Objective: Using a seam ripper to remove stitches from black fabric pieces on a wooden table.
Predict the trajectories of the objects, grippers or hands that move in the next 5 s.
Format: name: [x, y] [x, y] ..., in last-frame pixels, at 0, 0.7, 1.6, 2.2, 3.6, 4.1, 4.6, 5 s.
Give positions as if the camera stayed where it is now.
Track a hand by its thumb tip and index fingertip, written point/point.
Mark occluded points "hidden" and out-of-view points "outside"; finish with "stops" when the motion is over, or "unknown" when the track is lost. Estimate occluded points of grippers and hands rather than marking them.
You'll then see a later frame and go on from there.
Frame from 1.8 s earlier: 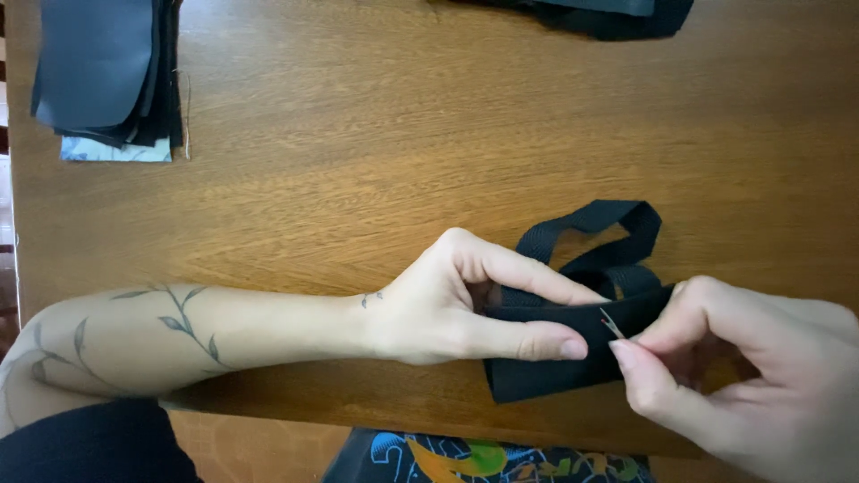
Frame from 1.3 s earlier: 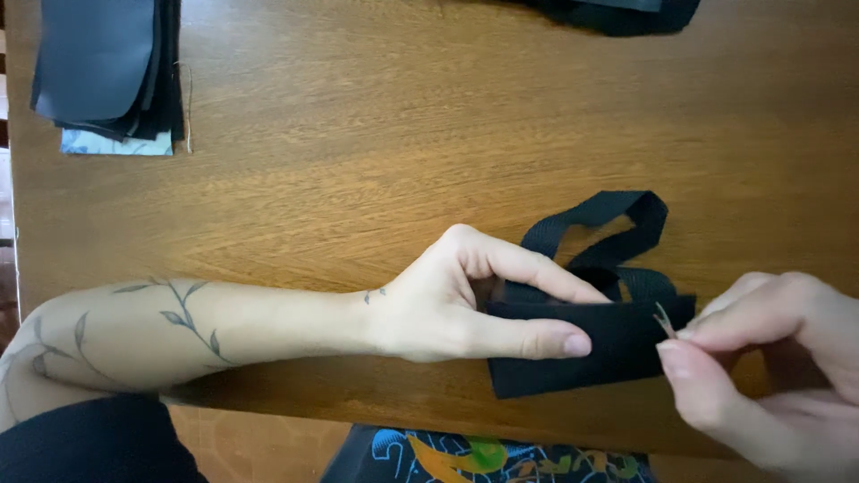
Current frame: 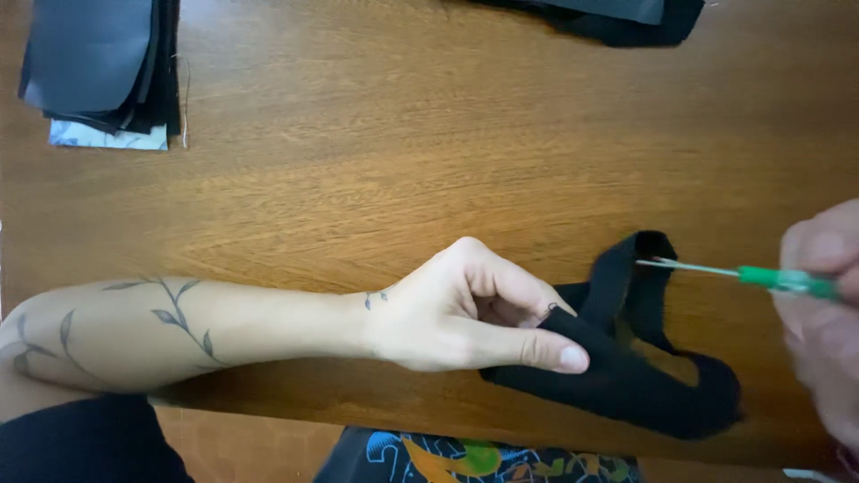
black fabric piece with strap: [620, 369] [613, 387] [583, 391] [582, 393] [584, 393] [582, 398] stops
green and clear seam ripper: [785, 280] [735, 268] [734, 303] [717, 295] [735, 278] [724, 296] [722, 296] [681, 272]
left hand: [567, 369]/[602, 354] [570, 343]/[559, 356] [561, 348]/[571, 356] [565, 352]/[565, 358] [570, 342]/[543, 353] [570, 348]/[534, 356] [570, 349]/[548, 359] [571, 354]/[533, 358]
right hand: [797, 268]/outside [691, 305]/[712, 255] [655, 313]/[747, 282] [634, 309]/[718, 276] [682, 293]/[735, 254] [655, 306]/[726, 277] [647, 309]/[728, 278] [632, 296]/[677, 264]

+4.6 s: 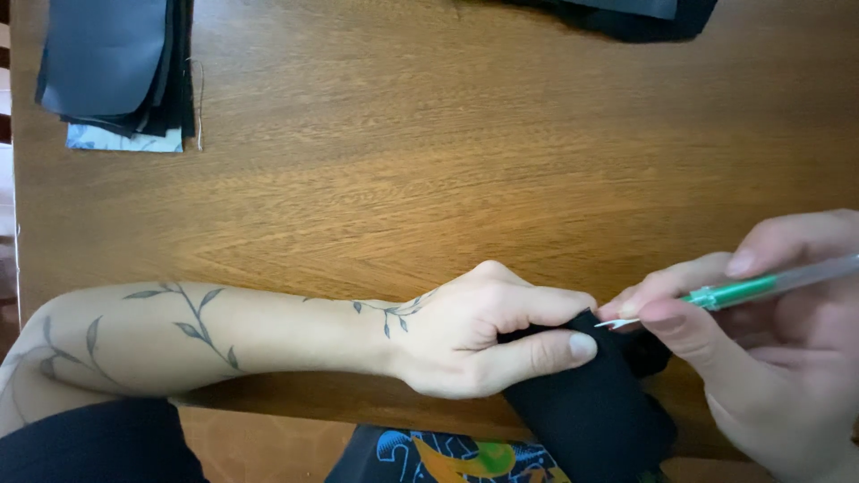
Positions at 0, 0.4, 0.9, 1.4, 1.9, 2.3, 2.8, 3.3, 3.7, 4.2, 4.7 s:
black fabric piece with strap: [597, 400] [597, 401] [579, 396] [588, 402] [586, 403] [588, 405] [586, 406] [589, 406] [590, 408] [581, 408] [592, 392]
green and clear seam ripper: [738, 291] [695, 267] [685, 270] [744, 296] [732, 295] [712, 278] [641, 268] [704, 264] [677, 273] [655, 274] [778, 269]
left hand: [582, 347]/[559, 358] [584, 353]/[544, 357] [582, 338]/[534, 349] [583, 347]/[541, 353] [581, 349]/[539, 353] [584, 355]/[550, 359] [583, 355]/[558, 361] [586, 353]/[542, 355] [589, 352]/[547, 359] [589, 349]/[550, 360] [583, 333]/[549, 349]
right hand: [660, 306]/[745, 273] [644, 293]/[690, 259] [671, 291]/[667, 258] [662, 305]/[740, 282] [654, 309]/[732, 275] [647, 305]/[712, 267] [626, 282]/[631, 262] [653, 287]/[701, 253] [644, 296]/[671, 264] [632, 287]/[642, 269] [731, 274]/[716, 266]

